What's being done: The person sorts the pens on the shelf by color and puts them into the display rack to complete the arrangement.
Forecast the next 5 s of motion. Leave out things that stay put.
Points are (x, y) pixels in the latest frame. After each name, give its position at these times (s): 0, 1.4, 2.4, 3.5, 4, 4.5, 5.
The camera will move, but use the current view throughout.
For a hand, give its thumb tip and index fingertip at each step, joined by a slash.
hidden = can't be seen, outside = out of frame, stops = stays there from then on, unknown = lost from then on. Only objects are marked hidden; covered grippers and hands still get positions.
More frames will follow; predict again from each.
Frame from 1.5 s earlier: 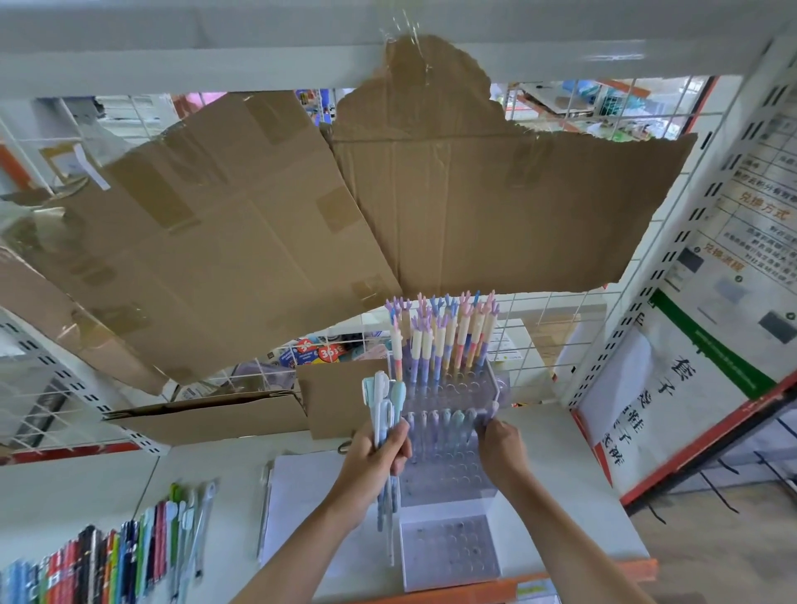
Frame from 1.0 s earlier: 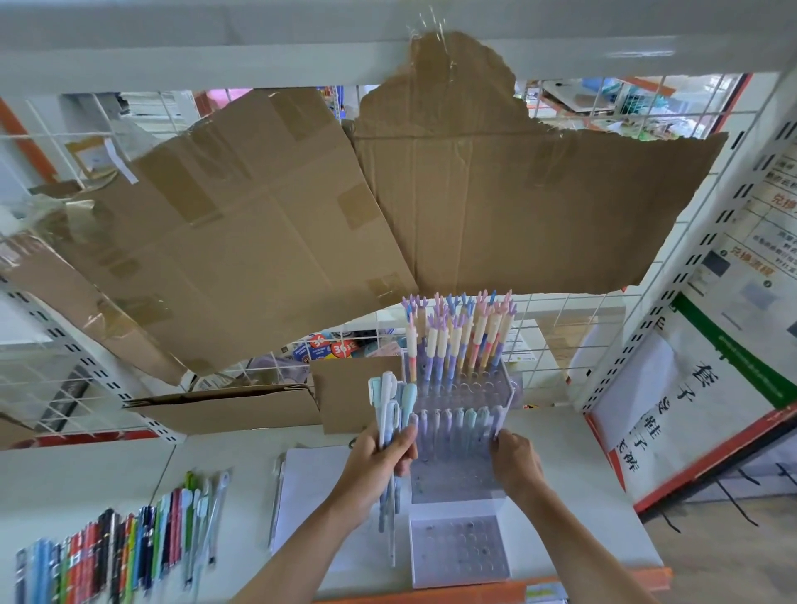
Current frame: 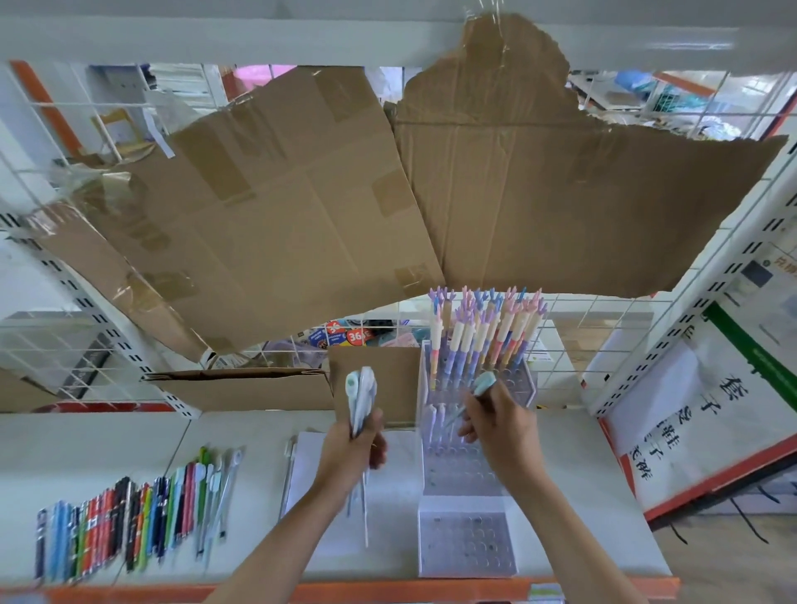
bunch of pastel pens: (360, 430) (364, 438) (363, 423) (379, 432) (371, 436) (400, 442) (379, 424)
pastel green pen: (471, 399) (431, 430) stops
pastel blue pen: hidden hidden hidden hidden hidden (444, 425) (484, 416)
left hand: (378, 410)/(383, 436) (385, 421)/(393, 427) (379, 402)/(388, 425) (397, 416)/(407, 440) (394, 419)/(401, 445) (439, 443)/(438, 450) (396, 416)/(411, 431)
right hand: (470, 397)/(472, 408) (426, 438)/(439, 442) (441, 450)/(447, 463) (455, 439)/(446, 441) (455, 445)/(448, 443) (427, 432)/(435, 458) (475, 419)/(472, 437)

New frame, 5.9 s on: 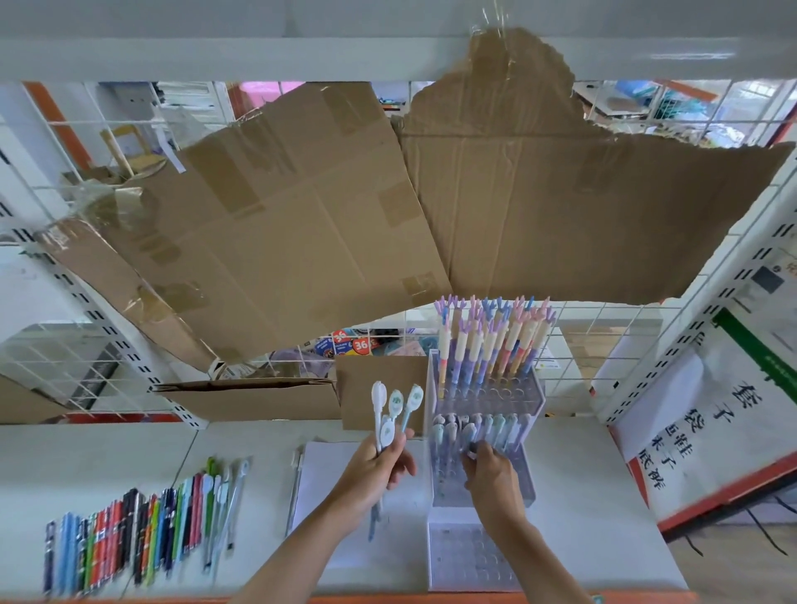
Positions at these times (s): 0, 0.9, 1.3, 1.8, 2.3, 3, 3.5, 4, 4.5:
bunch of pastel pens: (384, 442) (394, 436) (392, 438) (395, 448) (430, 452) (396, 438) (410, 436) (455, 451) (420, 412)
pastel green pen: hidden (501, 437) (487, 430) (484, 443) hidden hidden hidden hidden hidden
pastel green pen: hidden hidden hidden hidden (462, 431) (497, 426) (493, 442) hidden hidden
pastel blue pen: hidden hidden hidden hidden hidden hidden hidden (477, 440) (528, 426)
left hand: (404, 430)/(415, 436) (414, 424)/(426, 438) (415, 425)/(428, 439) (417, 435)/(427, 450) (460, 452)/(457, 476) (410, 432)/(414, 447) (424, 435)/(426, 450) (462, 453)/(469, 481) (423, 423)/(440, 435)
right hand: (464, 451)/(469, 462) (495, 444)/(497, 454) (482, 430)/(484, 435) (475, 454)/(486, 458) (451, 444)/(456, 467) (499, 432)/(502, 445) (485, 451)/(494, 464) (462, 450)/(470, 479) (530, 425)/(531, 436)

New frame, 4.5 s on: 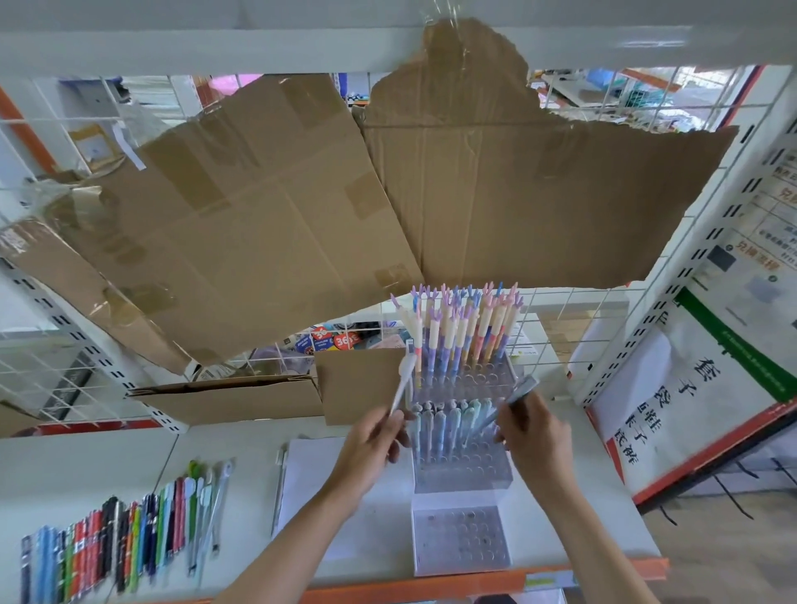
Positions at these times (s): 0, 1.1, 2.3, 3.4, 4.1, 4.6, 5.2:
bunch of pastel pens: (396, 401) (449, 433) (482, 433) hidden hidden hidden hidden
bunch of white, green and pink pens: (204, 512) (204, 512) (204, 512) (204, 512) (204, 512) (211, 492) (244, 477)
left hand: (399, 411)/(417, 421) (439, 437)/(455, 460) (429, 463)/(410, 445) (228, 552)/(223, 538) (226, 506)/(190, 505) (223, 514)/(192, 501) (259, 472)/(258, 483)
right hand: (503, 407)/(505, 418) (451, 438)/(452, 457) (491, 433)/(487, 437) (321, 528)/(314, 517) (241, 506)/(250, 488) (294, 510)/(301, 482) (317, 492)/(316, 495)

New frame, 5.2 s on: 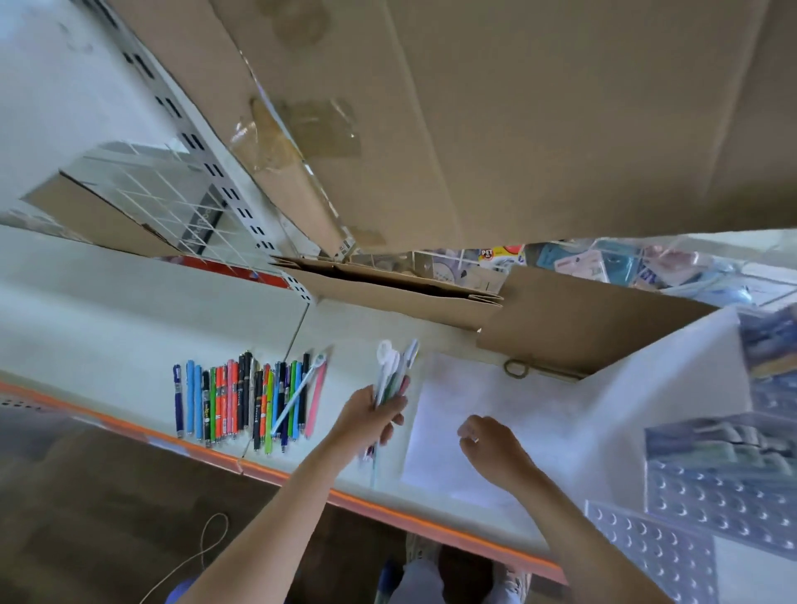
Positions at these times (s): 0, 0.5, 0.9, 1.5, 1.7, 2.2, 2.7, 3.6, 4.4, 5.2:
bunch of white, green and pink pens: (386, 392) (551, 408) (630, 421) (675, 472) (680, 474) (733, 499) (719, 481) (714, 500) (716, 504) (604, 463)
pastel green pen: hidden hidden hidden hidden hidden hidden outside outside outside (761, 489)
left hand: (406, 395)/(401, 404) (594, 413)/(593, 433) (684, 431)/(684, 456) (732, 486)/(731, 504) (733, 490)/(730, 506) outside/(759, 538) (766, 506)/(750, 524) (766, 519)/(748, 545) (756, 523)/(754, 544) (643, 474)/(646, 484)
right hand: (465, 433)/(459, 432) (589, 381)/(595, 415) (685, 425)/(697, 458) (722, 452)/(744, 483) (729, 442)/(739, 489) (748, 481)/(749, 511) outside outside outside (764, 485)/(763, 513)

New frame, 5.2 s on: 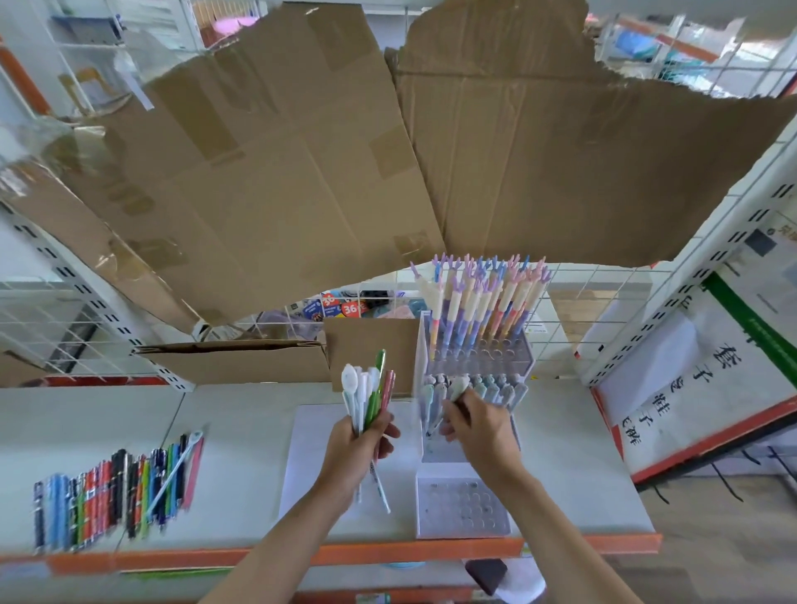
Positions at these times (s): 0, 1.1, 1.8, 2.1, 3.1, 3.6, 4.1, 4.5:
bunch of white, green and pink pens: (366, 413) (395, 417) (411, 407) (406, 419) (375, 413) (400, 407) (380, 401) (385, 403)
pastel white pen: hidden hidden hidden (438, 395) (447, 409) (440, 413) hidden hidden
pastel green pen: hidden hidden hidden hidden (387, 406) (419, 411) (490, 394) (468, 395)
left hand: (388, 413)/(392, 420) (422, 419)/(426, 431) (432, 423)/(429, 429) (435, 421)/(428, 432) (390, 401)/(396, 424) (417, 408)/(420, 429) (394, 402)/(398, 416) (396, 405)/(404, 419)
right hand: (449, 401)/(455, 417) (420, 405)/(427, 433) (409, 402)/(434, 423) (434, 392)/(439, 415) (447, 415)/(452, 425) (454, 412)/(448, 411) (488, 389)/(497, 401) (468, 392)/(479, 402)

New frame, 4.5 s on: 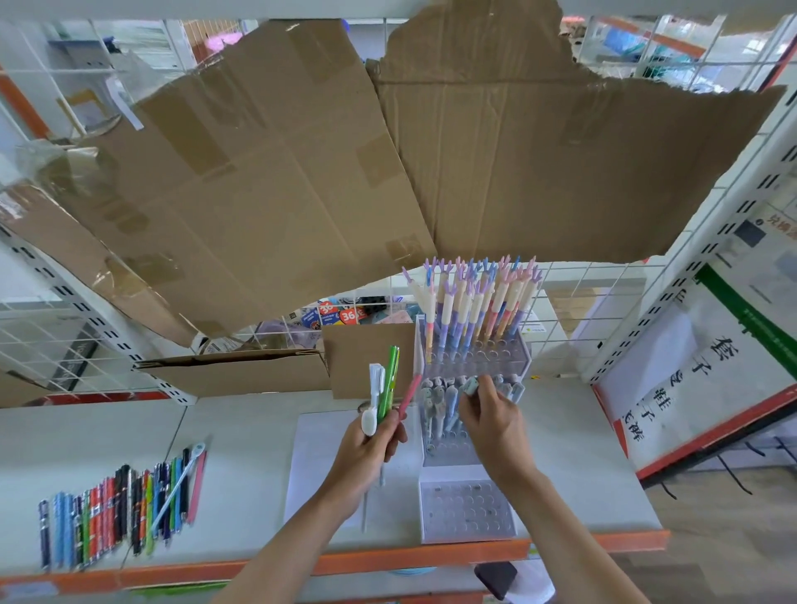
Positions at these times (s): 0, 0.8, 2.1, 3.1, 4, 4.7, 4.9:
bunch of white, green and pink pens: (382, 408) (385, 407) (399, 405) (396, 404) (415, 402) (400, 399) (399, 399)
pastel green pen: (466, 397) (453, 416) hidden hidden hidden hidden hidden
pastel white pen: hidden hidden (478, 389) (483, 412) hidden hidden hidden
pastel white pen: hidden hidden hidden hidden (490, 387) (498, 405) (494, 411)
left hand: (394, 410)/(402, 423) (401, 407)/(404, 425) (433, 406)/(417, 421) (409, 410)/(411, 427) (422, 407)/(423, 422) (404, 404)/(410, 423) (402, 403)/(408, 421)
right hand: (465, 394)/(476, 404) (466, 421)/(473, 420) (502, 362)/(495, 381) (466, 424)/(476, 427) (524, 357)/(527, 370) (488, 416)/(494, 422) (486, 426)/(492, 438)

